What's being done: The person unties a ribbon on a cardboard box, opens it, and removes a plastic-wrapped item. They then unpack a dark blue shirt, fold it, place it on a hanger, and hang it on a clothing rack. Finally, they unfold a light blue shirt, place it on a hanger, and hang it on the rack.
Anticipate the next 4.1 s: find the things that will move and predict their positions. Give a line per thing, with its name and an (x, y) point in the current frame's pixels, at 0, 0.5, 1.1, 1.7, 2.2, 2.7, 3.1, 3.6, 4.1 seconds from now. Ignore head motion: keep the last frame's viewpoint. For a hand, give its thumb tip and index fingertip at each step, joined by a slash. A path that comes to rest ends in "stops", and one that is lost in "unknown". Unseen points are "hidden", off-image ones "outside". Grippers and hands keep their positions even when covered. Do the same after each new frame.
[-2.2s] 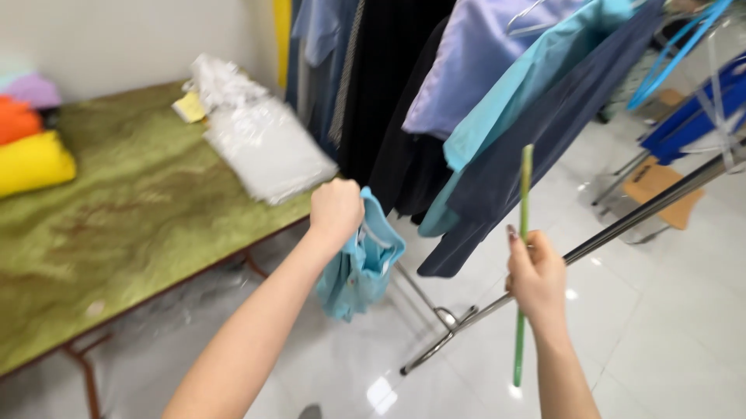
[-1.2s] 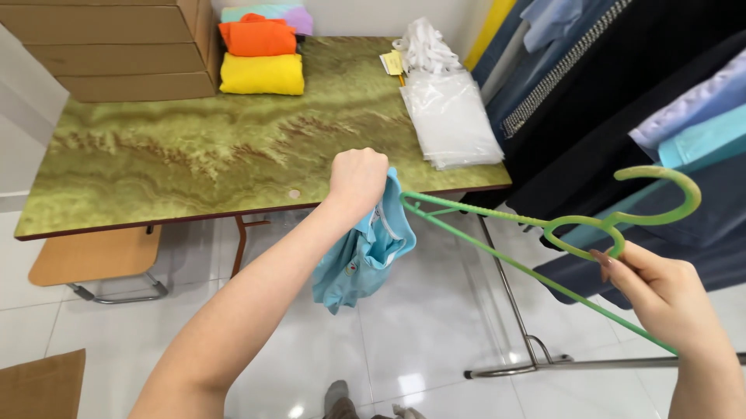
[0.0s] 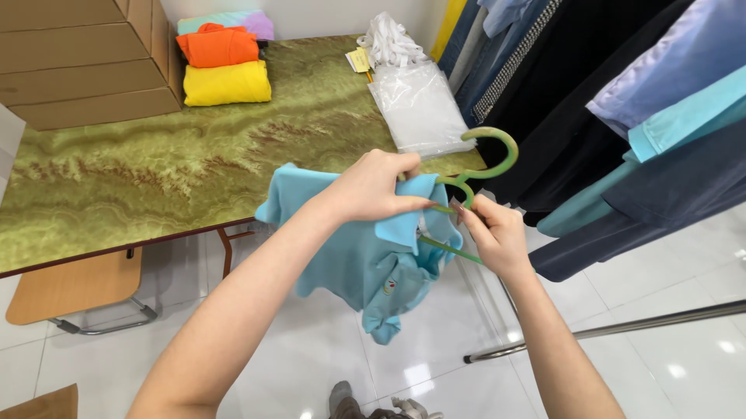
light blue polo shirt: (356, 250) (359, 256) (350, 261) (349, 261) (370, 261) (379, 260) (395, 268) (396, 273) (473, 295)
green plastic hanger: (449, 204) (428, 201) (424, 195) (394, 198) (372, 209) (409, 203) (427, 214) (432, 210) (520, 212)
left hand: (429, 202)/(411, 185) (402, 202)/(398, 192) (391, 201)/(394, 190) (367, 208)/(368, 198) (345, 222)/(345, 218) (384, 218)/(386, 212) (400, 225)/(402, 220) (408, 215)/(410, 203) (452, 237)/(438, 227)
right hand: (464, 209)/(463, 222) (568, 187)/(556, 185) (430, 226)/(429, 237) (437, 230)/(434, 230) (492, 221)/(488, 226) (473, 222)/(469, 231) (477, 227)/(483, 220) (459, 255)/(478, 264) (511, 264)/(511, 275)

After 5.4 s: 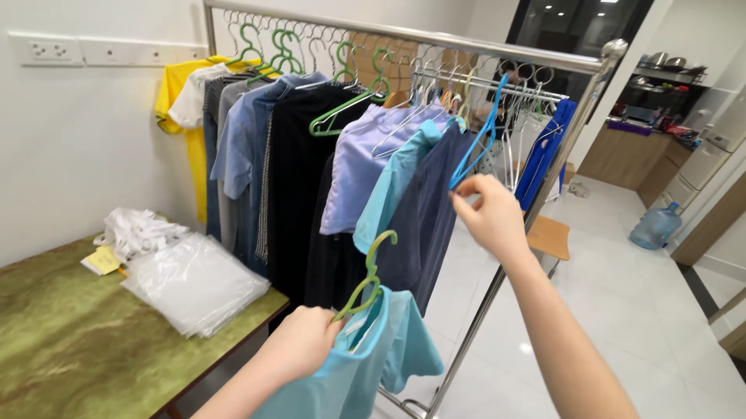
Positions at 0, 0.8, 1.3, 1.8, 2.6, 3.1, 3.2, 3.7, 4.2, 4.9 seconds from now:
light blue polo shirt: (350, 367) (441, 224) (446, 172) (448, 161) (372, 340) (372, 340) (372, 340) hidden hidden hidden
green plastic hanger: (364, 297) (450, 158) (471, 103) (474, 104) (472, 120) hidden hidden hidden hidden hidden
blue plastic hanger: (479, 142) (490, 125) (493, 126) (486, 125) (483, 140) hidden hidden hidden hidden hidden
left hand: (344, 318)/(327, 344) (435, 179)/(419, 187) (456, 124)/(450, 129) (464, 126)/(462, 132) (420, 224)/(417, 192) outside outside outside outside outside
right hand: (452, 197)/(460, 196) (473, 159)/(487, 138) (485, 151)/(495, 132) (480, 148)/(489, 129) (439, 211)/(451, 182) (292, 378)/(293, 336) (242, 411)/(243, 369) outside outside outside

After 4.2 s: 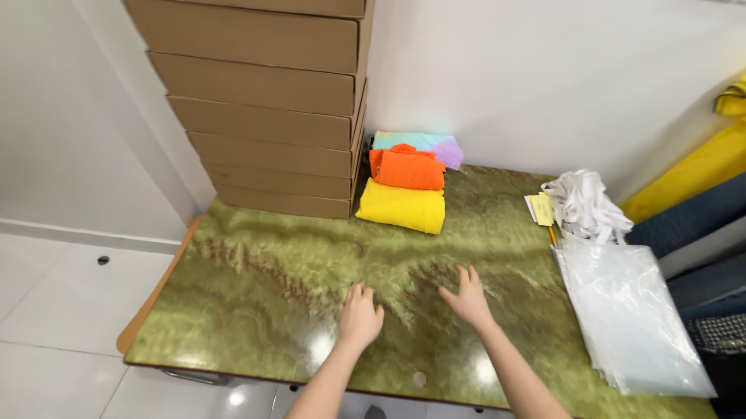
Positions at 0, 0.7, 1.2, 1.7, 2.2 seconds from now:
folded orange shirt: (408, 169) (408, 169) (402, 161) (396, 221) (347, 264)
left hand: (376, 306)/(370, 292) (384, 223)/(382, 206) (384, 223)/(379, 201) (351, 223)/(368, 238) (318, 281)/(319, 281)
right hand: (438, 288)/(455, 266) (402, 182)/(403, 149) (399, 175)/(402, 154) (407, 224)/(407, 196) (375, 266)/(358, 250)

